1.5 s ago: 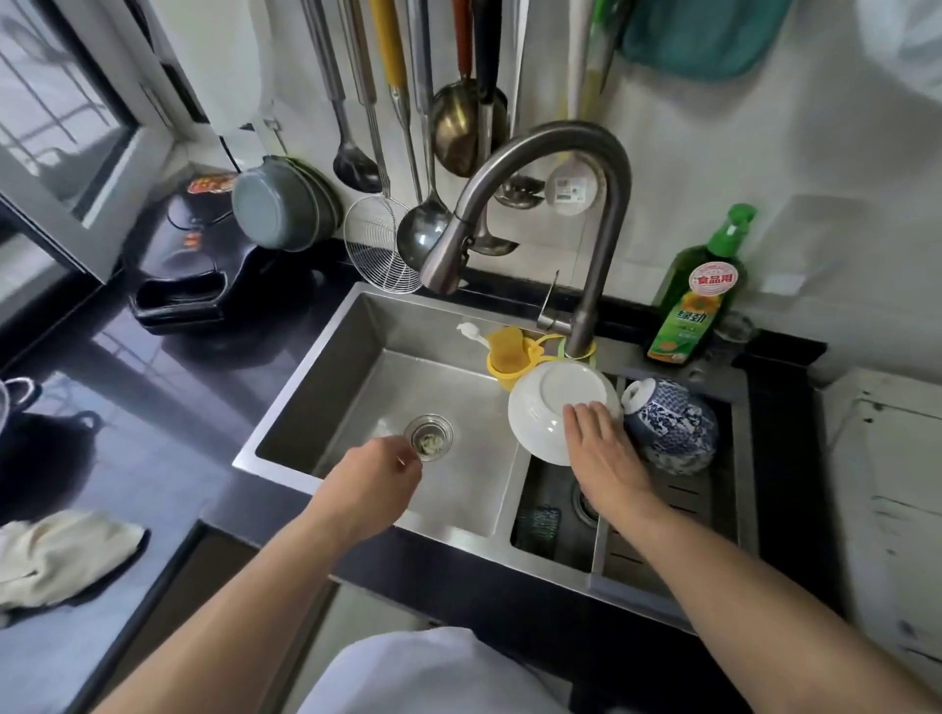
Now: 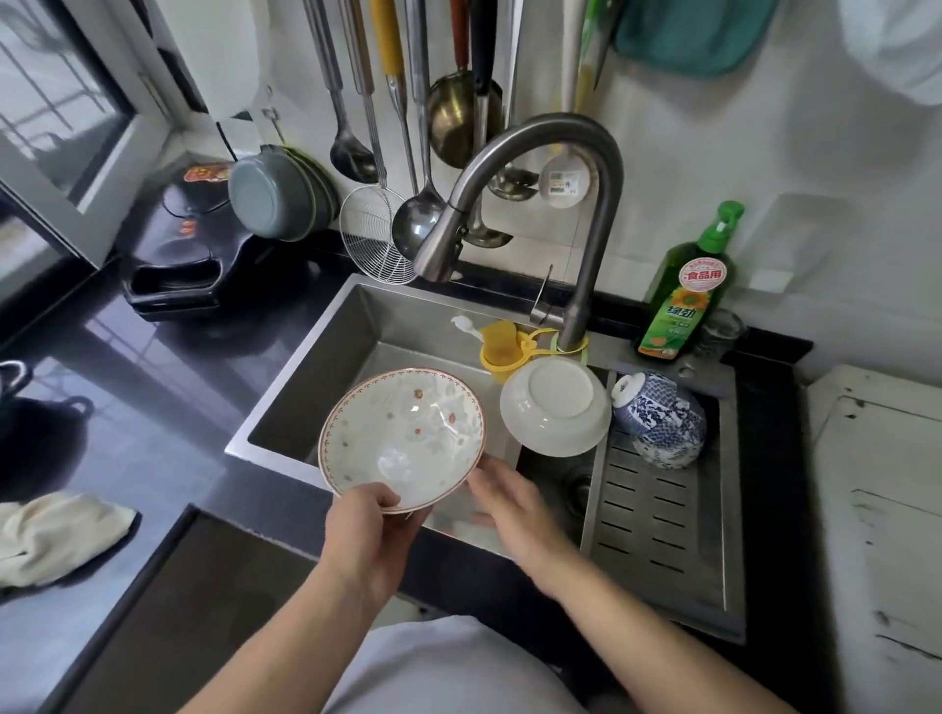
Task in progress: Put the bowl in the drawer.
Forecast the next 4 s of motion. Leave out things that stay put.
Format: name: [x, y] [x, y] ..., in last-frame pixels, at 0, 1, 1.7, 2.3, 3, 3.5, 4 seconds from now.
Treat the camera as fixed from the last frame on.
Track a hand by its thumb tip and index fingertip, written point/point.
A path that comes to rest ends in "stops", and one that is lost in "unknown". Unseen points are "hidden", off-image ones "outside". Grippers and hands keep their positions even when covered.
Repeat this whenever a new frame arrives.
white bowl with orange rim: [402, 439] [383, 462] [118, 706] hidden hidden hidden hidden
white bowl with orange rim: [555, 405] [536, 392] [361, 553] outside hidden outside outside
left hand: [397, 507]/[383, 465] [374, 531]/[353, 477] outside unknown
right hand: [464, 473]/[465, 449] [550, 449]/[561, 393] [432, 538]/[425, 528] outside outside outside outside

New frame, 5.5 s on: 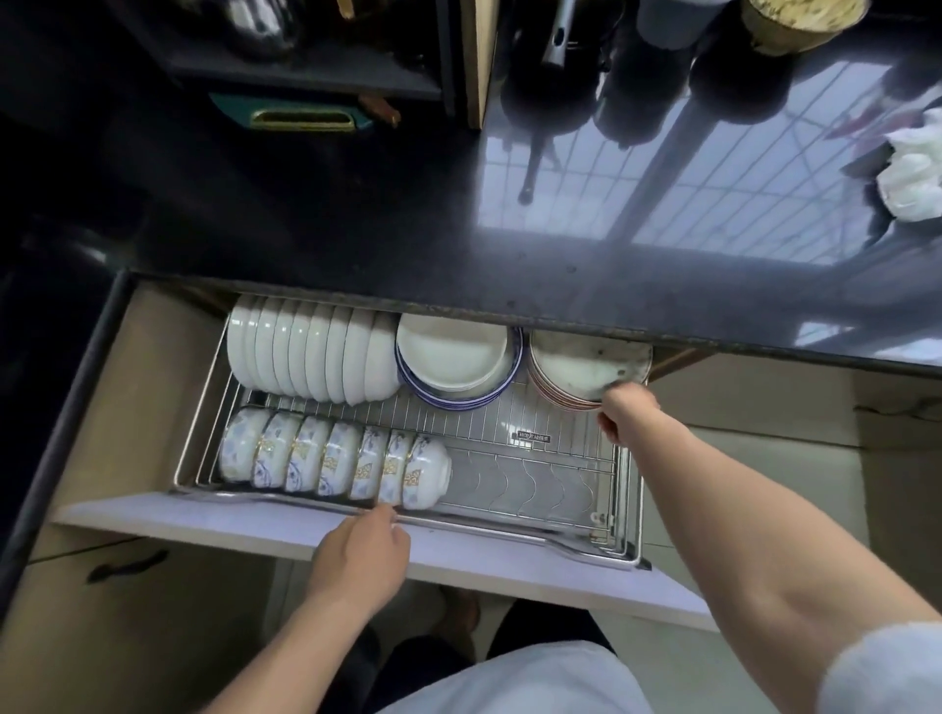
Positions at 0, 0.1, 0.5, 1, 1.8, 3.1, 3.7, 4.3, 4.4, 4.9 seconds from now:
left hand: [387, 519]/[393, 513] [387, 521]/[393, 517] [479, 522]/[470, 537] outside outside outside outside outside outside outside

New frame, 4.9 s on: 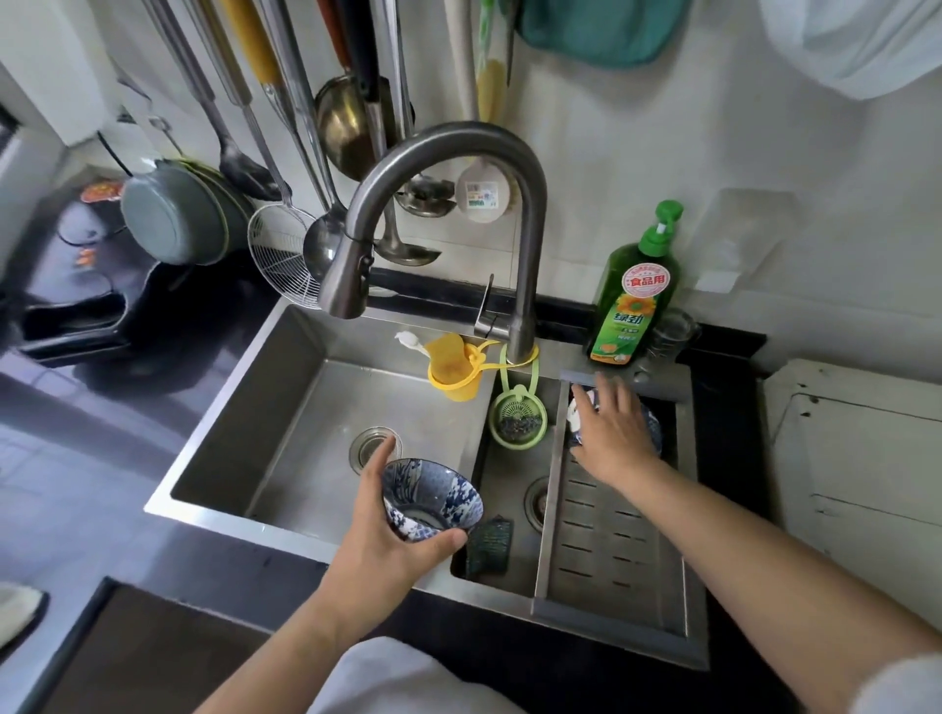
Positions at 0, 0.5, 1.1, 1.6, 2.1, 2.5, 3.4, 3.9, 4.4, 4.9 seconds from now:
blue patterned small bowl: [430, 501] [438, 500] [423, 496] outside hidden hidden hidden hidden hidden hidden
blue patterned small bowl: [611, 423] [608, 415] [655, 396] [275, 624] outside hidden hidden hidden hidden outside
left hand: [470, 540]/[403, 435] [475, 540]/[412, 435] [457, 536]/[390, 427] outside unknown
right hand: [574, 445]/[580, 381] [589, 450]/[583, 399] [621, 385]/[658, 384] [343, 533]/[298, 554] outside unknown

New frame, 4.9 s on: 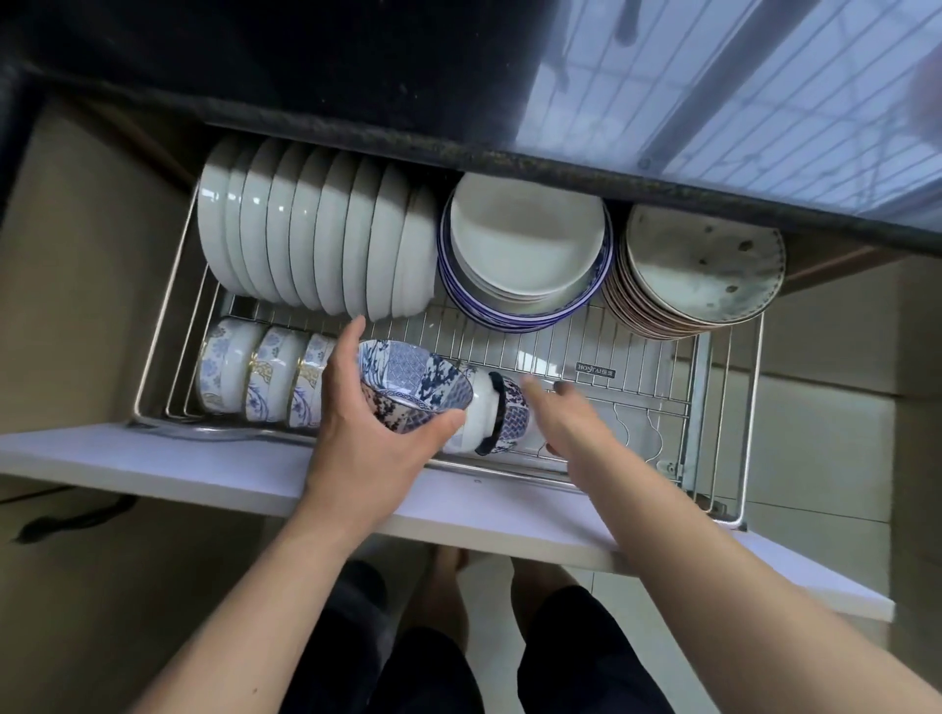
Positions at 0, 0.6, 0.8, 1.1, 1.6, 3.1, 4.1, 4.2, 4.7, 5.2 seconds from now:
blue patterned small bowl: [414, 386] [480, 403] [589, 404] [561, 431] [538, 422] hidden hidden hidden hidden hidden
left hand: [459, 415]/[364, 313] [500, 484]/[441, 344] [443, 400]/[389, 327] [424, 410]/[387, 338] [423, 411]/[408, 356] unknown
right hand: [517, 374]/[539, 398] [533, 411]/[494, 409] [589, 415]/[607, 395] [551, 431]/[574, 432] [526, 416]/[565, 409] unknown

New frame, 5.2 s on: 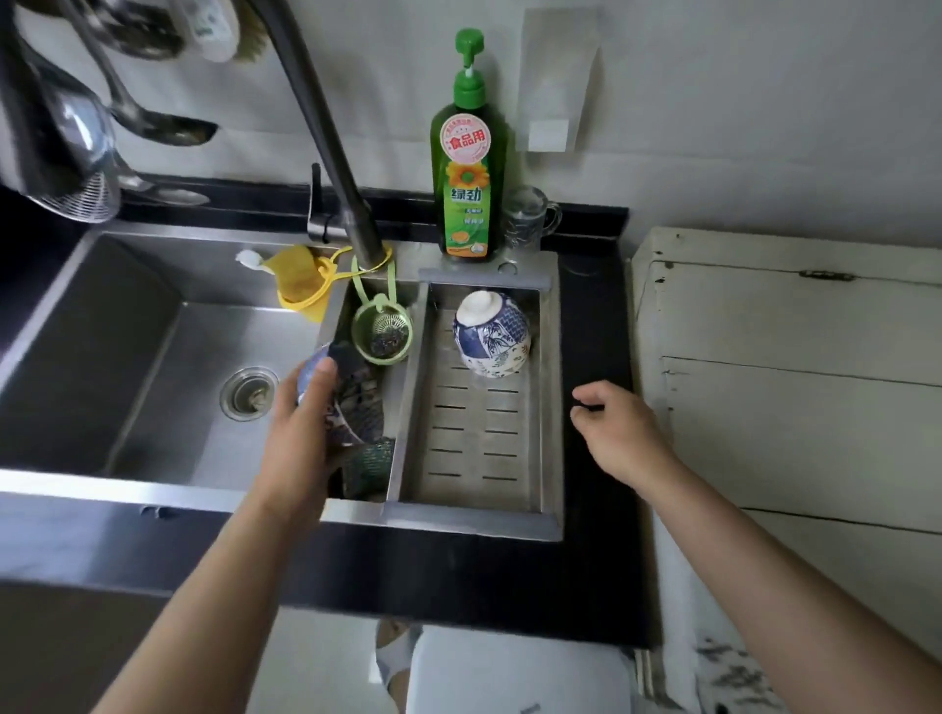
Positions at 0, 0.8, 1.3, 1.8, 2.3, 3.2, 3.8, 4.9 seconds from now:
blue patterned small bowl: [341, 395] [274, 509] [209, 709] hidden hidden hidden hidden hidden
blue patterned small bowl: [490, 327] [467, 322] [459, 531] outside hidden hidden outside hidden
left hand: [322, 370]/[328, 361] [222, 488]/[278, 465] [139, 703]/[227, 630] unknown
right hand: [570, 407]/[568, 390] [456, 360]/[454, 292] [491, 506]/[461, 481] outside unknown

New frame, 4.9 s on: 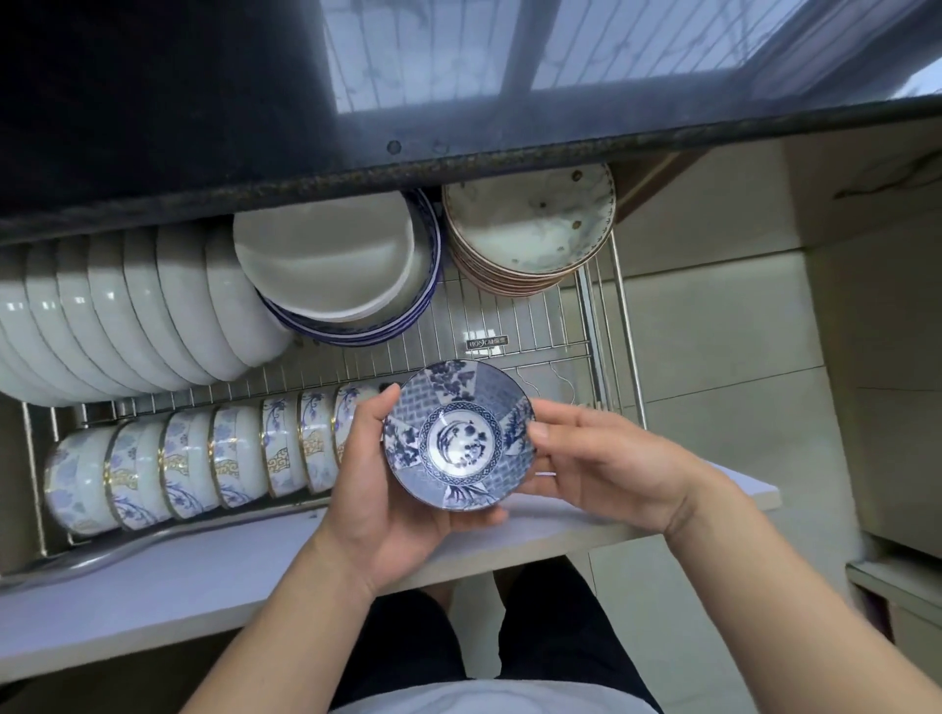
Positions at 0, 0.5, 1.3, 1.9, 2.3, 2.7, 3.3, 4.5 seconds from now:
blue patterned small bowl: [459, 434] [554, 392] [518, 405] [770, 703] hidden hidden hidden hidden
left hand: [411, 383]/[494, 395] [412, 426]/[427, 427] [407, 446]/[422, 429] outside unknown
right hand: [514, 433]/[478, 415] [535, 396]/[564, 358] [507, 398]/[546, 366] outside unknown

